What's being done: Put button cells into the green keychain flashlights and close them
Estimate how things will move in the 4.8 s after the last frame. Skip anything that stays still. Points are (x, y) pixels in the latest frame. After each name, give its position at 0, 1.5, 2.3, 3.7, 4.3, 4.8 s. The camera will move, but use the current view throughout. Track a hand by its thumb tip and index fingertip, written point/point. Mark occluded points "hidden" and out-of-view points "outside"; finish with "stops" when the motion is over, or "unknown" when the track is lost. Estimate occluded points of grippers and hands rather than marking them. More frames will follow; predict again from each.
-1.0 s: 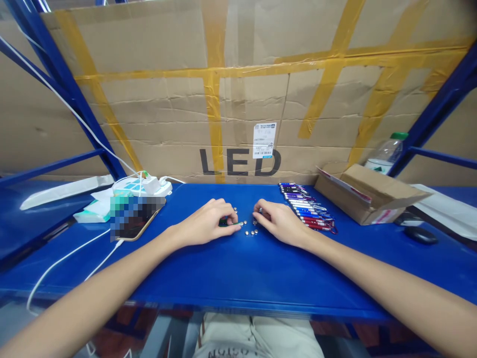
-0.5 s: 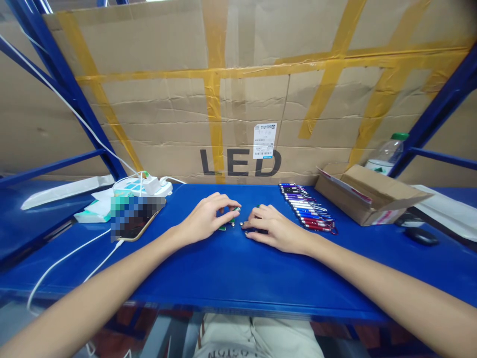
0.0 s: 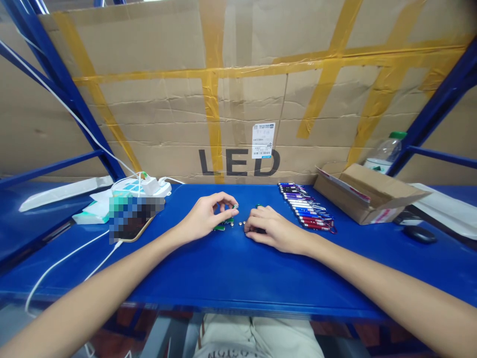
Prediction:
left hand: (238, 211)/(237, 207) (239, 216)/(239, 211) (240, 216)/(240, 212) (240, 220)/(241, 216) unknown

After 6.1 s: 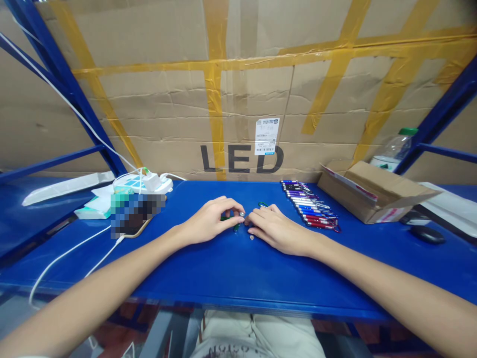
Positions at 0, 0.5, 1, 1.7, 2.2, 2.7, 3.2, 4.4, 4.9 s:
left hand: (244, 219)/(244, 214) (244, 219)/(242, 215) (243, 219)/(241, 214) (243, 218)/(242, 214) (244, 218)/(242, 215) (244, 218)/(242, 214) (244, 219)/(242, 214) (246, 225)/(246, 221) (248, 229)/(250, 225)
right hand: (248, 231)/(250, 231) (249, 233)/(255, 236) (251, 238)/(254, 238) (254, 242)/(261, 237) (262, 235)/(261, 230) (270, 236)/(267, 234) (265, 234)/(268, 234) (257, 220)/(250, 211) (252, 221)/(247, 213)

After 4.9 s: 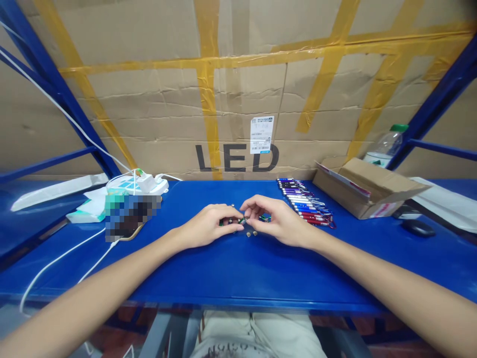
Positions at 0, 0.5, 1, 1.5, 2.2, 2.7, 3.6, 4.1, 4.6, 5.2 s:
green keychain flashlight: (238, 221) (237, 221) (235, 214) (231, 210) (234, 211) (234, 213) (237, 221) stops
silver button cell: (255, 233) (255, 233) (255, 233) (253, 232) hidden hidden (246, 222) hidden hidden hidden
left hand: (244, 228)/(246, 224) (244, 227)/(244, 223) (242, 219)/(242, 216) (236, 209)/(236, 205) (238, 213)/(238, 210) (238, 215)/(240, 211) (243, 227)/(244, 224) stops
right hand: (247, 220)/(243, 213) (247, 219)/(241, 216) (251, 216)/(245, 214) (253, 234)/(253, 233) (262, 237)/(252, 235) (260, 235)/(252, 235) (248, 224)/(241, 220) (249, 225)/(239, 223) (247, 224)/(241, 217) (247, 238)/(239, 223)

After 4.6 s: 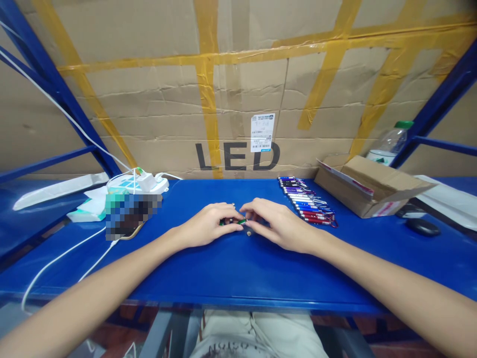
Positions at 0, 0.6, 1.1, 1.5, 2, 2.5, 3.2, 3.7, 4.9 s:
silver button cell: (249, 234) (247, 234) (247, 227) (247, 220) hidden hidden hidden hidden hidden
right hand: (248, 223)/(242, 216) (247, 237)/(240, 222) (251, 229)/(239, 218) (250, 221)/(241, 214) (248, 224)/(239, 219) (248, 226)/(240, 221) (249, 227)/(239, 223) (249, 224)/(239, 221) (248, 222)/(240, 215)

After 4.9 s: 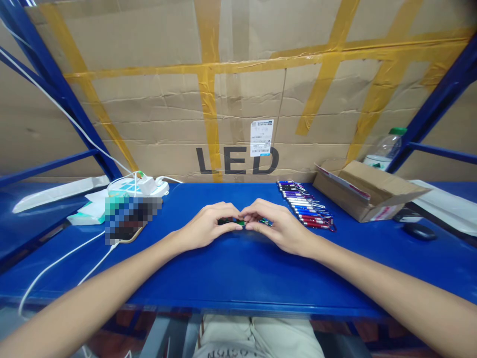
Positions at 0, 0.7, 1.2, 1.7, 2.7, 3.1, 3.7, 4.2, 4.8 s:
left hand: (242, 227)/(246, 223) (242, 226)/(247, 220) (241, 226)/(246, 222) (241, 228)/(246, 224) (242, 228)/(247, 223) (242, 224)/(246, 220) (244, 225)/(245, 217) (242, 220)/(242, 212) (241, 219)/(242, 211)
right hand: (248, 226)/(240, 219) (248, 222)/(242, 219) (248, 220)/(242, 220) (246, 223)/(245, 221) (248, 220)/(250, 223) (251, 220)/(245, 222) (254, 213)/(251, 216) stops

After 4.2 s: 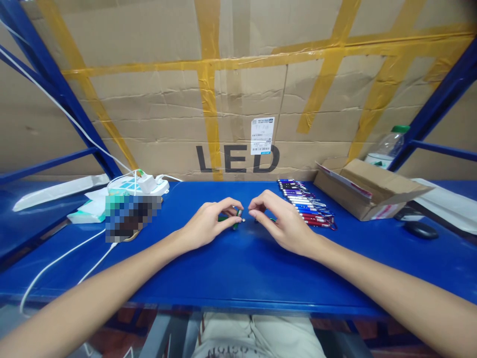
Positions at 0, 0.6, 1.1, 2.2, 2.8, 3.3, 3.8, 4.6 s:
green keychain flashlight: (237, 221) (237, 218) (235, 211) (235, 216) (235, 216) (236, 217) (237, 216) (229, 216)
right hand: (253, 212)/(250, 214) (253, 211)/(251, 214) (253, 208)/(252, 212) (249, 215)/(248, 218) (251, 208)/(251, 212) (248, 218)/(248, 219) (251, 210)/(252, 214) (264, 206)/(268, 205)

